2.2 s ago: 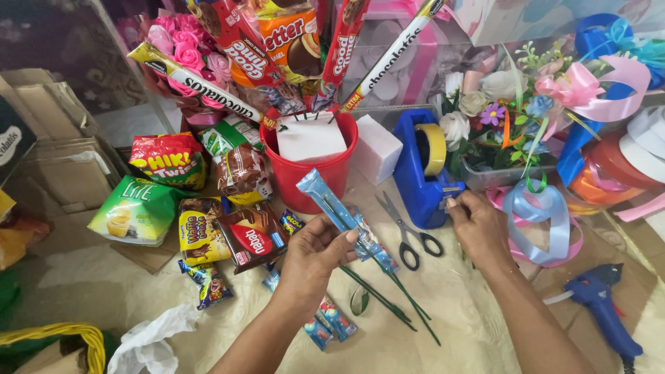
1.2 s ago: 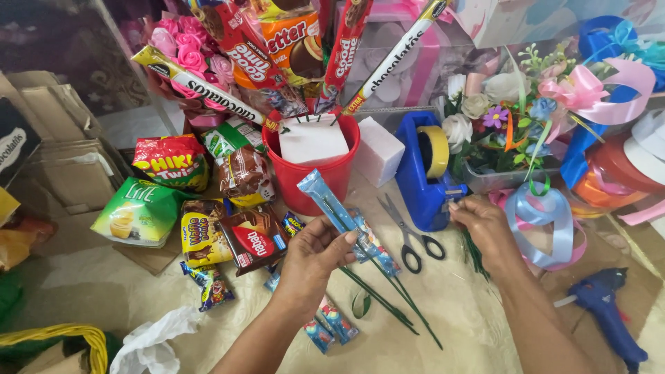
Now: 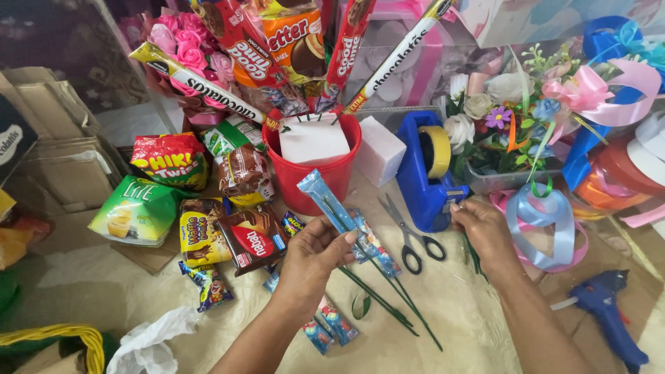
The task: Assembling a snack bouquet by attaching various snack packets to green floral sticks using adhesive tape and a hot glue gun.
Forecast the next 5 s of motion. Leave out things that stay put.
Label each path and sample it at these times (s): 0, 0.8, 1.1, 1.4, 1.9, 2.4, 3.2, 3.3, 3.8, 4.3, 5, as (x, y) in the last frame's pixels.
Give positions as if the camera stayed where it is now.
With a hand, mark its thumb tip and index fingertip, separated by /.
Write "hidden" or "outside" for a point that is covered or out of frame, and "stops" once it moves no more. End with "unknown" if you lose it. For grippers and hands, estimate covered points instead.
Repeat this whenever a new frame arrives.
right hand: (451, 207)/(461, 227) (455, 210)/(456, 222) (454, 211)/(457, 220) (467, 203)/(467, 223) (464, 201)/(467, 217) (461, 203)/(467, 219) (456, 207)/(454, 215) (452, 206)/(455, 221) (453, 203)/(456, 227) (454, 205)/(460, 227) (461, 207)/(458, 222)

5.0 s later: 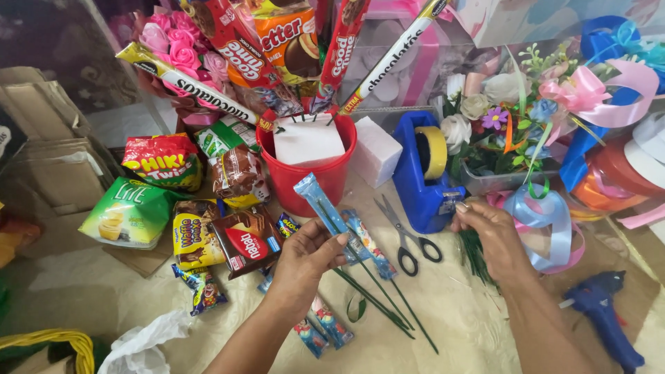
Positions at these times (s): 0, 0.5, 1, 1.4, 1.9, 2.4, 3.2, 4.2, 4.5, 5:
blue snack packet on green stick: (326, 211) (420, 184) (463, 172) (463, 175) (466, 178) (467, 178) (464, 178) (408, 202) (397, 224) (393, 224)
left hand: (345, 236)/(345, 227) (427, 214)/(424, 196) (448, 199)/(450, 182) (448, 201)/(447, 183) (449, 203)/(446, 187) (449, 202)/(446, 188) (452, 205)/(447, 188) (411, 233)/(414, 209) (397, 254)/(398, 217) (391, 263)/(401, 213)
right hand: (459, 208)/(455, 224) (454, 208)/(458, 230) (450, 209)/(448, 224) (447, 210)/(443, 221) (443, 213)/(438, 220) (448, 210)/(444, 222) (455, 211)/(447, 217) (452, 244)/(433, 255) (412, 251)/(389, 256) (399, 249)/(409, 261)

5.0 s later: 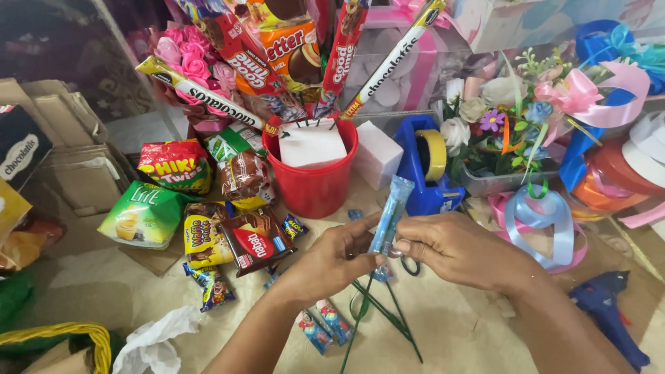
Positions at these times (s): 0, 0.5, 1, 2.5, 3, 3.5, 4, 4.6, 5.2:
blue snack packet on green stick: (389, 222) (388, 224) (386, 225) (392, 228) (398, 217) (368, 204) (357, 202) (344, 216) (326, 218)
left hand: (387, 260)/(397, 212) (385, 261)/(396, 215) (380, 231)/(390, 221) (381, 236)/(396, 228) (383, 236)/(388, 221) (374, 229)/(372, 209) (372, 218)/(361, 201) (364, 211)/(356, 183) (338, 206)/(337, 180)
right hand: (395, 247)/(405, 258) (393, 246)/(408, 255) (392, 248)/(399, 251) (386, 248)/(362, 229) (392, 237)/(364, 222) (413, 220)/(387, 234) (377, 235)/(360, 209) (372, 245)/(363, 213) (366, 263)/(353, 260)

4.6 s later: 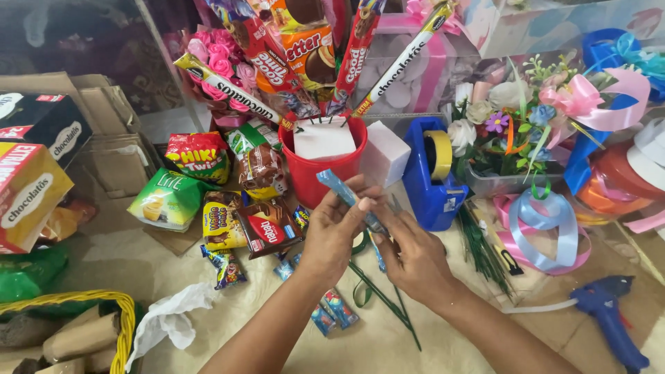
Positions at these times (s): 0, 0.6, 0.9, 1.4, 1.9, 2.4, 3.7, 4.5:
blue snack packet on green stick: (351, 202) (334, 204) (394, 179) (392, 225) (389, 235) stops
left hand: (370, 199)/(364, 175) (347, 194)/(347, 170) (322, 181)/(316, 154) (303, 194)/(309, 166) (305, 266)/(305, 249) (295, 266)/(298, 257) (306, 284)/(307, 267) (309, 284)/(309, 266)
right hand: (377, 232)/(369, 201) (371, 251)/(359, 249) (425, 240)/(413, 247) (429, 283)/(418, 248) (435, 274)/(414, 266) (425, 321)/(413, 295) (398, 281)/(399, 286) (387, 295)/(380, 292)

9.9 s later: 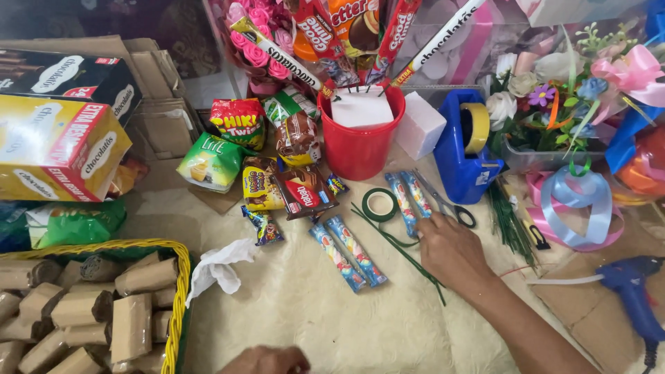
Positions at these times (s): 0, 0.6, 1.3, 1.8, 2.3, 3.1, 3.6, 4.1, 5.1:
blue snack packet: (355, 251) (361, 230) (343, 231) (348, 234) (349, 234) (344, 230) (333, 212) (338, 200) (376, 207)
green floral stick: (399, 249) (399, 249) (399, 249) (399, 251) (407, 258) (387, 243) (425, 263) (429, 265) (399, 250)
left hand: outside/(304, 372) (347, 222)/(334, 235) (336, 223)/(342, 223) (343, 226)/(346, 218) (352, 236)/(348, 218) (342, 228)/(337, 215) (330, 214)/(327, 199) (339, 187)/(349, 173) (383, 196)/(396, 191)
right hand: (427, 238)/(418, 228) (380, 258)/(386, 249) (393, 248)/(400, 234) (401, 242)/(396, 241) (411, 237)/(401, 213) (399, 255)/(399, 254) (402, 238)/(403, 245) (407, 231)/(410, 234) (489, 157)/(498, 162)

